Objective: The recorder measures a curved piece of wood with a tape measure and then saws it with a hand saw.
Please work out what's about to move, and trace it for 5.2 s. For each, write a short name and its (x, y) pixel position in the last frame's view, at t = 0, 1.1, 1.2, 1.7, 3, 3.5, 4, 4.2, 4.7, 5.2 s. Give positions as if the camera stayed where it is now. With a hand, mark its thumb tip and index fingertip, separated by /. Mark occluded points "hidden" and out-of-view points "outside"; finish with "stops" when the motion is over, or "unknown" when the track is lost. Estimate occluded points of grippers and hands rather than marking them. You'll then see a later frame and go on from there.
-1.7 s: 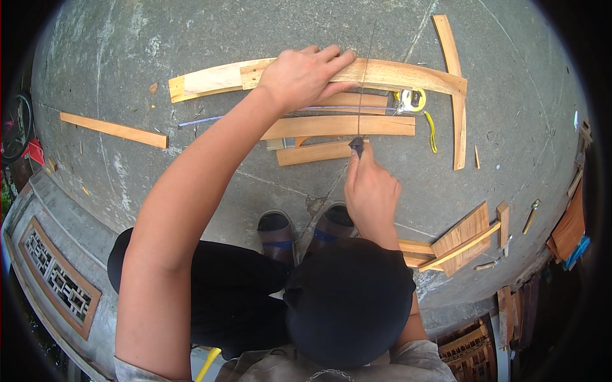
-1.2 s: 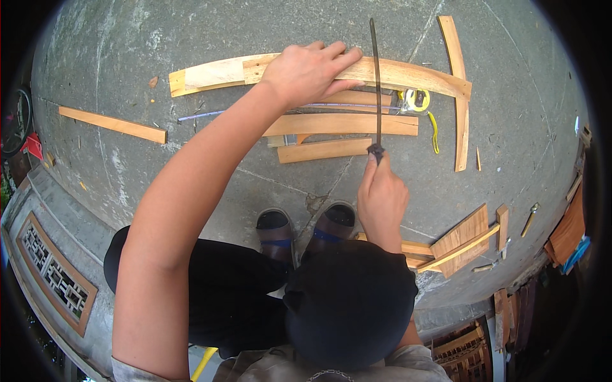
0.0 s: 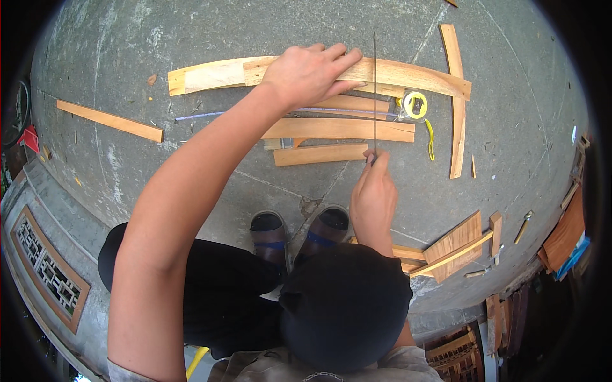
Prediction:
bundle of long curved wooden planks: (356, 71) (364, 68) (365, 66) (368, 67) (368, 70) (365, 72) (368, 68) (360, 68) (364, 68) (346, 65)
thin hand saw with black handle: (375, 107) (434, 99) (424, 92) (427, 88) (426, 68) (423, 97) (428, 73) (422, 89) (427, 60) (425, 77)
left hand: (355, 82)/(355, 53) (400, 88)/(399, 57) (400, 87)/(395, 54) (410, 89)/(394, 58) (406, 89)/(394, 62) (406, 91)/(396, 64) (409, 88)/(398, 61) (404, 87)/(392, 60) (405, 87)/(397, 60) (409, 88)/(396, 61)
right hand: (372, 165)/(375, 153) (422, 151)/(424, 139) (417, 141)/(413, 141) (421, 137)/(418, 140) (418, 127)/(420, 127) (416, 142)/(418, 141) (420, 129)/(421, 129) (416, 136)/(418, 133) (420, 124)/(422, 124) (421, 128)/(421, 125)

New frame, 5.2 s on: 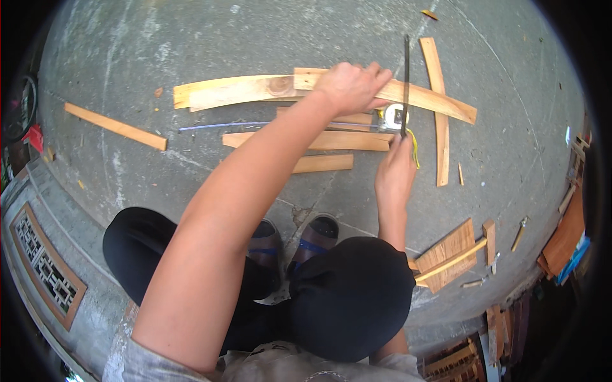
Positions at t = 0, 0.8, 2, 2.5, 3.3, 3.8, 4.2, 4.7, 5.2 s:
bundle of long curved wooden planks: (335, 83) (340, 83) (346, 93) (349, 93) (350, 93) (349, 91) (354, 93) (345, 93) (348, 92)
thin hand saw with black handle: (406, 91) (396, 97) (395, 121) (396, 95) (398, 115) (396, 111) (400, 117) (394, 86) (395, 80)
left hand: (392, 102)/(380, 78) (382, 102)/(373, 77) (385, 111)/(375, 86) (384, 113)/(373, 89) (384, 112)/(376, 87) (382, 110)/(374, 85) (385, 110)/(376, 86) (382, 110)/(373, 87) (380, 109)/(370, 86)
right hand: (403, 138)/(404, 136) (391, 145)/(396, 137) (394, 168)/(396, 166) (393, 151)/(396, 146) (395, 163)/(396, 161) (388, 161)/(391, 158) (389, 162)/(391, 160) (388, 143)/(390, 142) (386, 136)/(389, 132)

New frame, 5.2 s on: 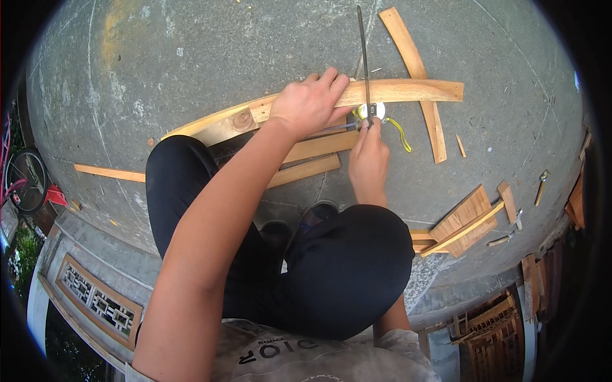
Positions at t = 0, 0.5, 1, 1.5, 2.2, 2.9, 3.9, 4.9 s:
thin hand saw with black handle: (366, 69) (369, 88) (373, 117) (373, 122) (374, 87) (370, 84) (377, 87) (377, 79)
right hand: (367, 132)/(370, 125) (368, 146)/(370, 140) (371, 164)/(374, 160) (375, 166)/(379, 163) (370, 145)/(373, 141) (371, 144)/(373, 141) (371, 144)/(374, 141) (368, 139)/(373, 132)

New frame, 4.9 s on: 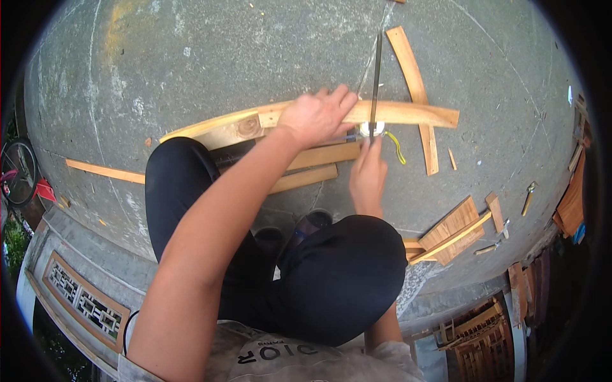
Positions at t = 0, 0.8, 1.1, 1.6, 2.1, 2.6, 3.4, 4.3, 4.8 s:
bundle of long curved wooden planks: (316, 113) (316, 110) (316, 112) (326, 113) (321, 110) (316, 108) (329, 113) (318, 109) (307, 113)
thin hand saw with black handle: (375, 92) (372, 93) (362, 99) (366, 142) (361, 120) (360, 93) (373, 108) (381, 94) (366, 99)
left hand: (354, 122)/(344, 99) (352, 122)/(344, 99) (345, 122)/(338, 99) (352, 125)/(343, 101) (348, 122)/(339, 97) (347, 122)/(338, 99) (353, 126)/(345, 103) (354, 129)/(346, 105) (347, 132)/(342, 107)
right hand: (364, 148)/(368, 142) (367, 153)/(369, 151) (359, 156)/(361, 153) (361, 175)/(363, 171) (356, 163)/(359, 157) (357, 157)/(362, 152) (360, 159)/(362, 156) (364, 151)/(369, 145) (356, 164)/(362, 161)

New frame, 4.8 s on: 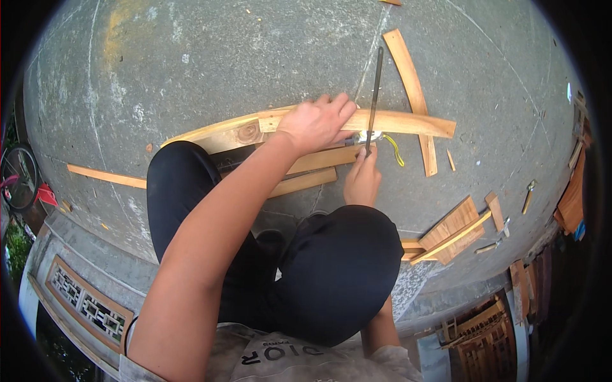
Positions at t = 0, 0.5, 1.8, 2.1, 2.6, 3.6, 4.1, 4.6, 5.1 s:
bundle of long curved wooden planks: (316, 119) (326, 123) (325, 122) (325, 120) (328, 121) (332, 119) (324, 114) (338, 108) (335, 114)
thin hand saw with black handle: (374, 104) (381, 122) (375, 115) (374, 120) (375, 156) (375, 153) (363, 185) (395, 176) (394, 147)
left hand: (355, 138)/(350, 114) (358, 137)/(352, 113) (356, 135)/(350, 112) (352, 135)/(347, 112) (362, 132)/(353, 109) (360, 131)/(354, 108) (360, 130)/(351, 105) (367, 125)/(363, 97) (362, 127)/(358, 99)
right hand: (364, 169)/(370, 166) (367, 168)/(371, 163) (357, 176)/(357, 176) (360, 174)/(364, 171) (363, 195)/(362, 198) (360, 186)/(362, 186) (354, 210)/(357, 207) (372, 216)/(374, 205) (377, 197)/(374, 185)

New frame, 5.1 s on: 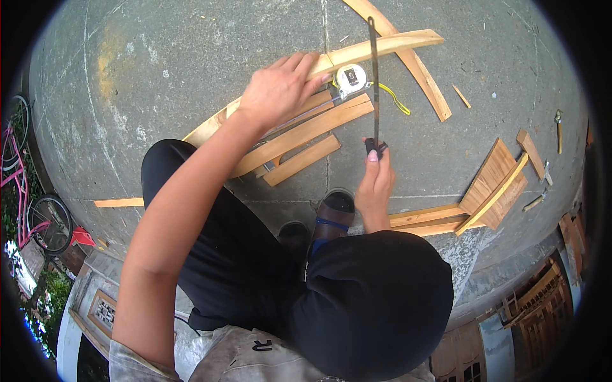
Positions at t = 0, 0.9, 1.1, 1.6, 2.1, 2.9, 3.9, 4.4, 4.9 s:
bundle of long curved wooden planks: (296, 75) (303, 82) (302, 83) (302, 85) (302, 90) (303, 80) (297, 90) stops
thin hand saw with black handle: (376, 92) (354, 84) (352, 100) (364, 112) (362, 105) (361, 97) (359, 95) (347, 59) (354, 72)
left hand: (328, 78)/(315, 55) (337, 89)/(319, 57) (336, 86)/(320, 56) (331, 90)/(318, 68) (333, 92)/(319, 67) (330, 86)/(319, 59) (333, 89)/(321, 63) (333, 94)/(321, 69) (332, 88)/(320, 66)
right hand: (376, 151)/(372, 141) (361, 144)/(363, 137) (363, 161)/(366, 157) (380, 175)/(384, 166) (379, 167)/(385, 164) (386, 158)/(399, 170) (378, 157)/(384, 157) (365, 129)/(372, 128) (361, 128)/(368, 127)

